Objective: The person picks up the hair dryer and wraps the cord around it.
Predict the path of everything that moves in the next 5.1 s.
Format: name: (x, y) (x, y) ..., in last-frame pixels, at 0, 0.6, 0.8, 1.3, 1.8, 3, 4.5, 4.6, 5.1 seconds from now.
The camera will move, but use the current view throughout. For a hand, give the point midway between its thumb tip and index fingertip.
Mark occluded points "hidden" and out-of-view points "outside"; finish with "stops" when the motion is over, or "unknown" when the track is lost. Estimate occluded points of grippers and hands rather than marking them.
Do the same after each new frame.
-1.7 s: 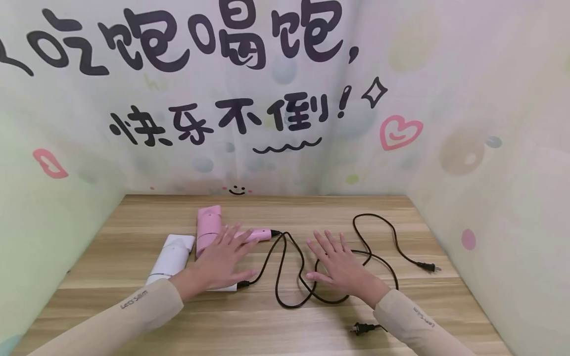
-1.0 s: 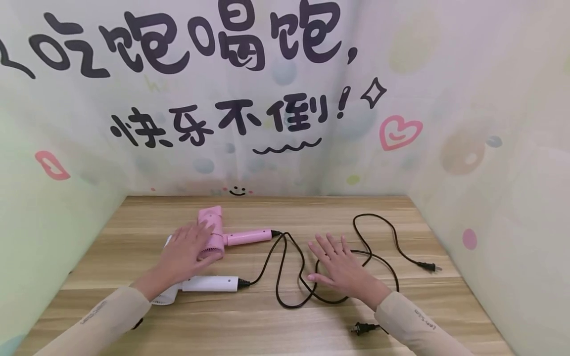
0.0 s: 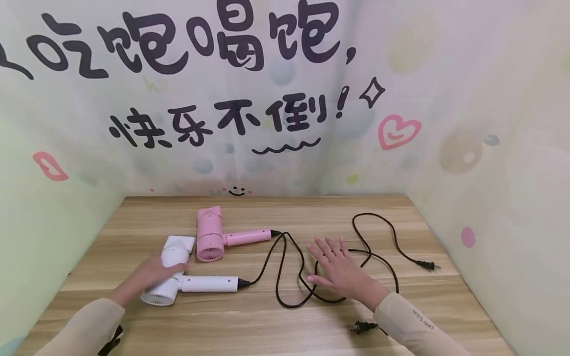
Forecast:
white hair dryer with black cord: (175, 273) (175, 265) (185, 259) (205, 251) (218, 245) (248, 238) (248, 234) (245, 233) (238, 234)
left hand: (172, 260) (181, 251) (189, 242) (207, 234) (223, 224) (249, 225) (251, 222) (248, 222) (244, 221)
right hand: (308, 261) (308, 255) (307, 249) (307, 272) (316, 265) (315, 246) (270, 257) (269, 259) (270, 266)

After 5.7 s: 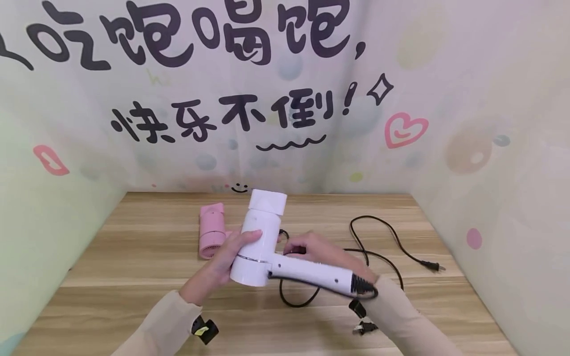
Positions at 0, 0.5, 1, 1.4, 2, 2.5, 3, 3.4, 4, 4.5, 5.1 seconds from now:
white hair dryer with black cord: (262, 247) (266, 254) (266, 254) (265, 251) (262, 246) (257, 232) (249, 224) (254, 227) (261, 232) (260, 239) (263, 247)
left hand: (266, 232) (269, 235) (268, 240) (267, 236) (264, 228) (255, 219) (247, 211) (248, 211) (260, 222) (265, 230) (267, 230)
right hand: (284, 259) (294, 255) (296, 254) (296, 250) (313, 241) (305, 259) (283, 293) (274, 301) (275, 263) (297, 249) (304, 243)

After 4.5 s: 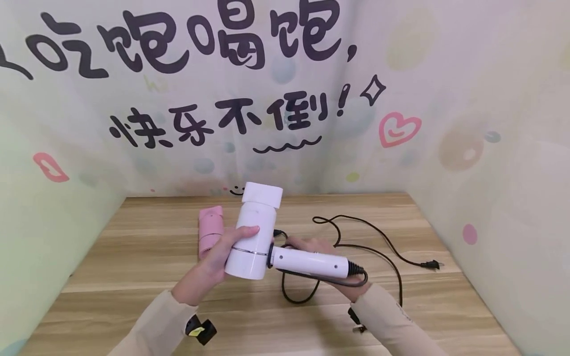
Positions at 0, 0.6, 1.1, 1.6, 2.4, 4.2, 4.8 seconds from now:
white hair dryer with black cord: (257, 239) (260, 247) (264, 243) (258, 233) (259, 230) (260, 243) (257, 255)
left hand: (261, 230) (264, 231) (268, 227) (258, 219) (256, 217) (265, 234) (261, 244)
right hand: (294, 248) (301, 242) (293, 251) (289, 262) (286, 273) (297, 267) (308, 255)

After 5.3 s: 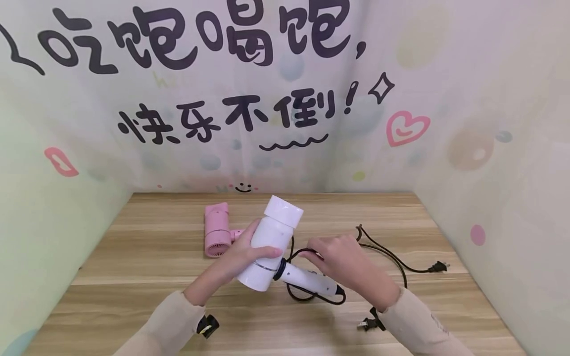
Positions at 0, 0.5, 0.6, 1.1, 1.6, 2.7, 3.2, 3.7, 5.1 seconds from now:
white hair dryer with black cord: (271, 251) (273, 243) (273, 240) (266, 228) (266, 226) (264, 234) (261, 242) (270, 253) (264, 234)
left hand: (276, 236) (279, 231) (277, 228) (264, 216) (260, 214) (267, 224) (266, 232) (274, 238) (264, 219)
right hand: (305, 254) (309, 262) (308, 263) (294, 275) (286, 279) (300, 234) (291, 254) (297, 242) (292, 249)

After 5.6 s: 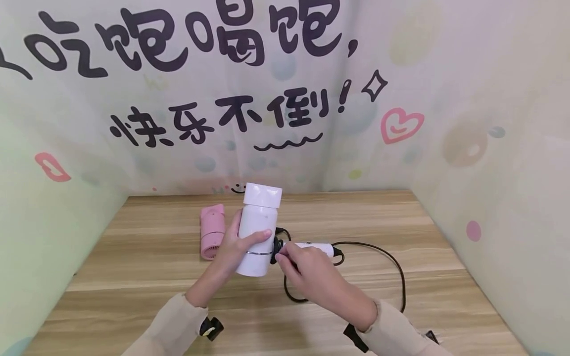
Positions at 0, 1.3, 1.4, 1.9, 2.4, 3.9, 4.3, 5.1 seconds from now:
white hair dryer with black cord: (261, 236) (250, 223) (250, 224) (256, 227) (258, 233) (261, 246) (265, 251) (262, 243)
left hand: (262, 221) (245, 212) (244, 210) (250, 214) (257, 221) (266, 234) (270, 235) (265, 226)
right hand: (279, 258) (279, 261) (282, 259) (284, 259) (297, 246) (300, 246) (296, 245) (287, 248)

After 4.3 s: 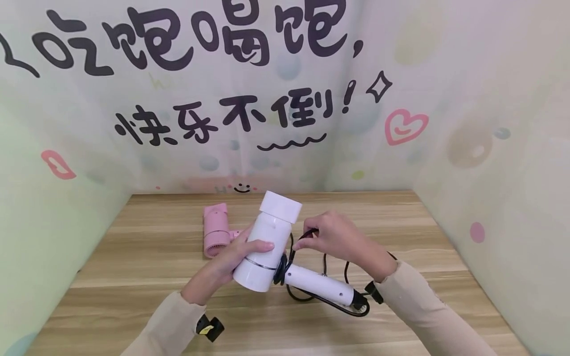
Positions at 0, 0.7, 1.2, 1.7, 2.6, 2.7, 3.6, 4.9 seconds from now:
white hair dryer with black cord: (268, 251) (265, 242) (257, 237) (243, 220) (245, 215) (247, 216) (260, 230) (270, 246)
left hand: (273, 235) (269, 226) (259, 223) (241, 207) (239, 204) (243, 205) (263, 221) (274, 227)
right hand: (299, 246) (291, 248) (308, 249) (301, 252) (282, 280) (283, 276) (295, 248) (293, 244)

